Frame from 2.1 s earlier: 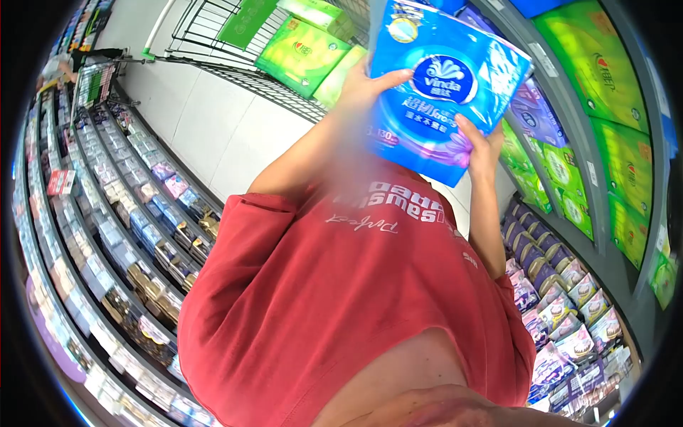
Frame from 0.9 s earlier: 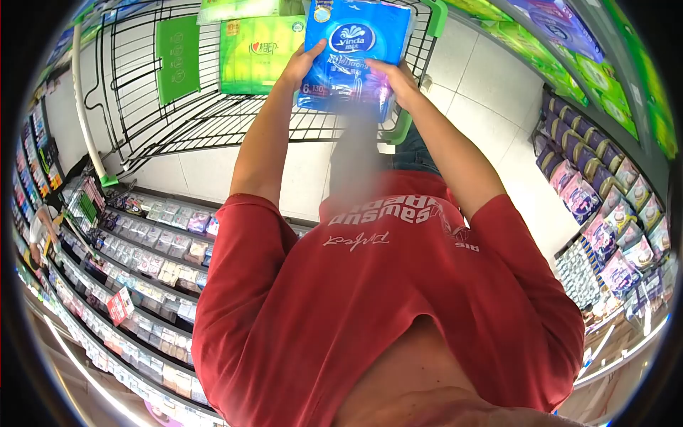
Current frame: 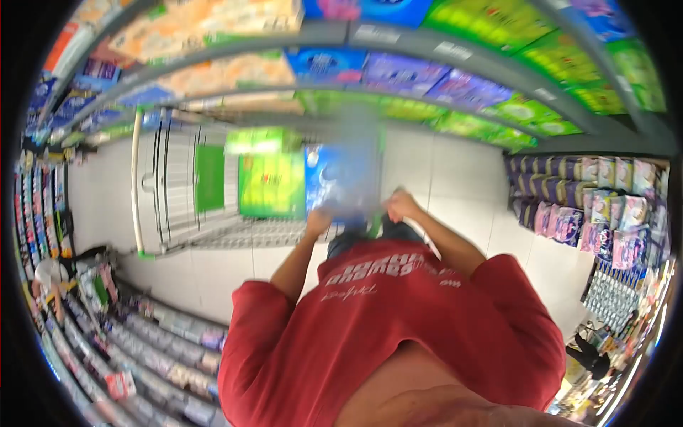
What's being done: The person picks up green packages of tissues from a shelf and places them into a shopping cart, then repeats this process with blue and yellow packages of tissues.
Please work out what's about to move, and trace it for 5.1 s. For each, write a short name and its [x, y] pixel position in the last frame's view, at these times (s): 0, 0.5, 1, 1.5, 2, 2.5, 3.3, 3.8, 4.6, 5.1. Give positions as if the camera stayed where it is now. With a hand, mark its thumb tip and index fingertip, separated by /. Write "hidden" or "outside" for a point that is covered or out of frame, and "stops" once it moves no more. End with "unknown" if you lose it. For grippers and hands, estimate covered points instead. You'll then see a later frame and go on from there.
blue Vinda tissue pack: [368, 9] [368, 9] [368, 9] outside outside hidden hidden outside [377, 125] [371, 142]
left hand: [332, 212]/[330, 208] [326, 189]/[324, 192] [425, 7]/outside unknown
right hand: [387, 209]/[391, 213] [438, 226]/[439, 228] [556, 80]/[553, 88] unknown

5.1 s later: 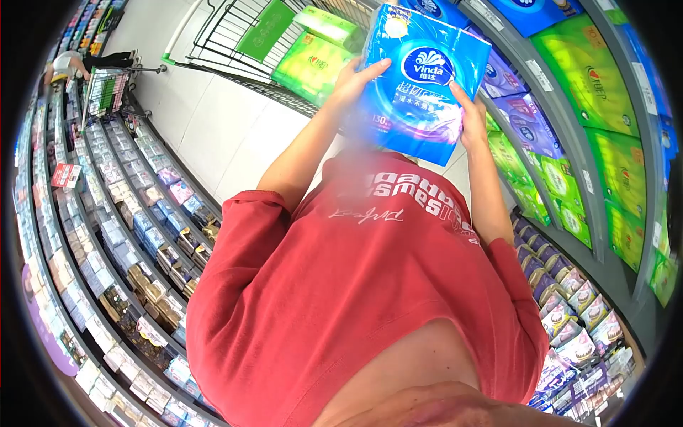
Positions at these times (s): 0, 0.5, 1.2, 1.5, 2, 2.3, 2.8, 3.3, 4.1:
blue Vinda tissue pack: [420, 85] [426, 88] [405, 95] [382, 76] [331, 66] [311, 71] stops
left hand: [385, 63]/[378, 62] [393, 62]/[384, 63] [369, 68]/[369, 75] [320, 46]/[325, 51] [277, 47]/[287, 62] [249, 43]/[276, 41] [272, 54]/[283, 62] [304, 83]/[301, 70] [293, 79]/[290, 82]
right hand: [453, 86]/[453, 83] [457, 90]/[456, 86] [431, 89]/[430, 92] [374, 51]/[382, 58] [296, 27]/[320, 18] [285, 36]/[299, 24] [304, 73]/[306, 59] [301, 87]/[322, 80] [354, 97]/[355, 100]

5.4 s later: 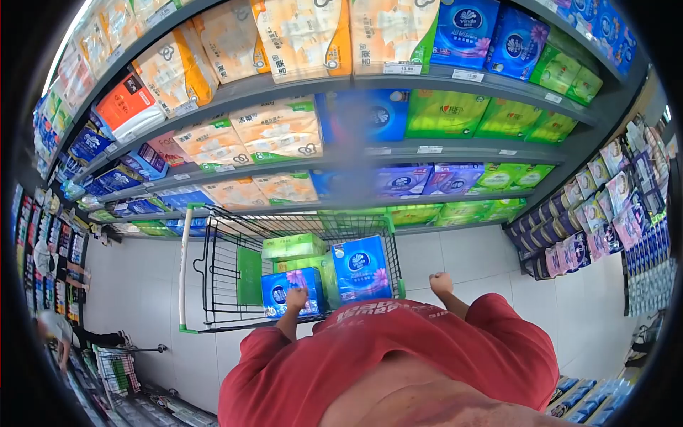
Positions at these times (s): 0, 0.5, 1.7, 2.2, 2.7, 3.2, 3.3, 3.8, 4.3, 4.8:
cream and green tissue pack: [393, 32] [393, 32] [407, 25] [420, 26] [368, 112] [310, 218] [313, 228] [327, 278] [299, 273] [270, 275]
left hand: [306, 286]/[304, 295] [345, 106]/[337, 99] [380, 33]/[367, 23] [382, 33]/[368, 23] unknown
right hand: [433, 274]/[435, 277] [448, 112]/[461, 130] [422, 41]/[429, 30] [428, 47]/[439, 33] unknown

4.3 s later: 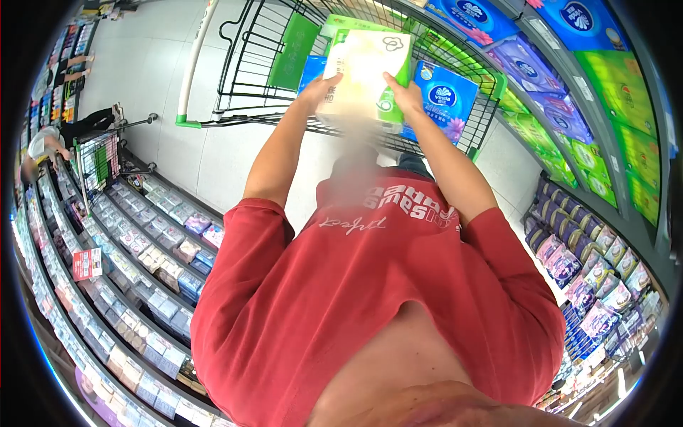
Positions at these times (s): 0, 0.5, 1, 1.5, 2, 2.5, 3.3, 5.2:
cream and green tissue pack: [365, 80] [322, 64] [315, 73] stops
left hand: [342, 76]/[344, 77] [297, 68]/[298, 68] [310, 99]/[305, 94] [358, 120]/[360, 114] [351, 128]/[349, 114] [349, 126]/[347, 116] unknown
right hand: [386, 77]/[396, 83] [333, 76]/[351, 67] [359, 110]/[368, 111] [465, 143]/[462, 143] [477, 152]/[479, 152] [469, 151]/[471, 152] unknown

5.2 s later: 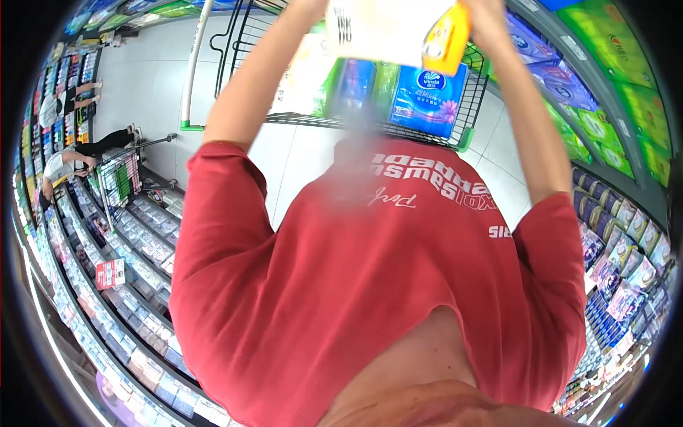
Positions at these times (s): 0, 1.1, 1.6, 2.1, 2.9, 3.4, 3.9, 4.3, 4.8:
cream and orange tissue pack: [397, 30] [375, 81] [264, 59] stops
wire shopping cart with green trim: [336, 75] [336, 75] [336, 75] [342, 68] [315, 53] [298, 58] [275, 57] [267, 52] [257, 52]
left hand: outside [360, 103]/[338, 86] [352, 105]/[344, 96] [327, 117]/[319, 114] [300, 118]/[295, 115] [275, 105]/[268, 99] [317, 109]/[303, 107] [299, 104]/[292, 102] [272, 99]/[264, 104]
right hand: outside [386, 112]/[402, 100] [412, 123]/[414, 117] [473, 141]/[486, 138] [443, 137]/[451, 141] [427, 124]/[433, 125] [394, 119]/[398, 119] [440, 145]/[441, 147] [438, 142]/[439, 142]

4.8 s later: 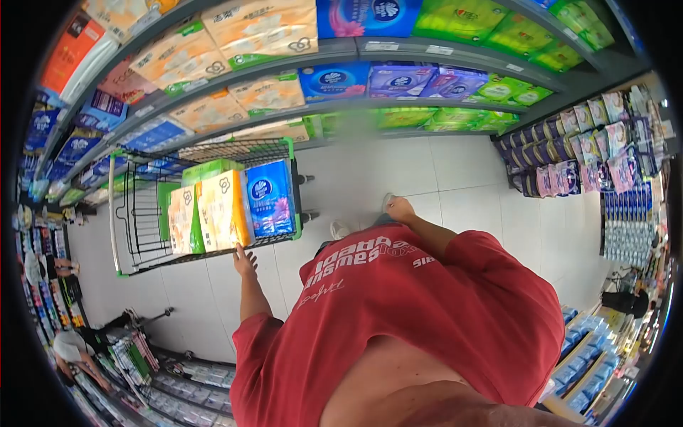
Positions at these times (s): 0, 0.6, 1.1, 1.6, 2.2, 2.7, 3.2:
wire shopping cart with green trim: [208, 205] [191, 207] [191, 207] [191, 207] [184, 201] [185, 199] [179, 191]
left hand: [239, 243]/[234, 251] [182, 221]/[202, 214] outside outside [271, 232]/[264, 232] [285, 215]/[281, 227] [267, 205]/[266, 218]
right hand: [389, 205]/[391, 205] [398, 205]/[399, 205] [388, 198]/[389, 199] [386, 198]/[388, 199] [388, 189]/[389, 191] [374, 174]/[376, 176] [333, 128]/[336, 132]

